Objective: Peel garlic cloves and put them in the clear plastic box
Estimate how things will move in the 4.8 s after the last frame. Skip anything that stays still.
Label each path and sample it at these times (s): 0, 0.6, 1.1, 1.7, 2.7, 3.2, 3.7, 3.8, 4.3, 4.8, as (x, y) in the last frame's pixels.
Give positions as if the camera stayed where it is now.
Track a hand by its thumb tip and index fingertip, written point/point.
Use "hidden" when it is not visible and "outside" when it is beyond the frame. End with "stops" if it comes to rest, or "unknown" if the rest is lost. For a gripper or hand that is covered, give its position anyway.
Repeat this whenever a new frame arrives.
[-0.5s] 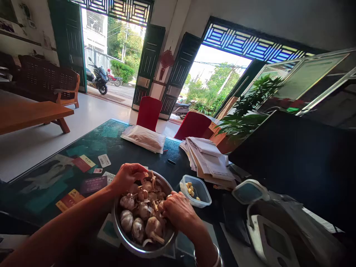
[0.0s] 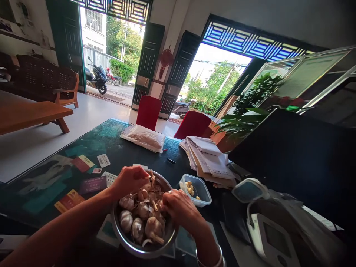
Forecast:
small pale garlic clove: hidden (151, 185) (153, 183) (192, 179) hidden hidden hidden hidden hidden hidden
left hand: (148, 180)/(147, 179) (148, 187)/(148, 187) (150, 183)/(151, 187) (145, 174)/(147, 175) (143, 189)/(142, 192) (145, 191)/(147, 189) (141, 189)/(137, 192) (143, 188)/(140, 191) (147, 190)/(151, 185) (150, 191)/(155, 189)
right hand: (164, 202)/(166, 209) (150, 189)/(149, 186) (154, 186)/(156, 186) (193, 179)/(189, 177) (158, 188)/(153, 186) (152, 191)/(146, 189) (152, 190)/(147, 189) (153, 189)/(148, 189) (150, 188)/(148, 189) (152, 190)/(150, 192)

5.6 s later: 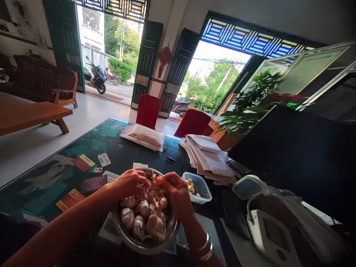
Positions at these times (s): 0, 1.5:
left hand: (147, 197)/(150, 189) (150, 187)/(152, 186)
right hand: (161, 178)/(162, 180) (156, 185)/(152, 185)

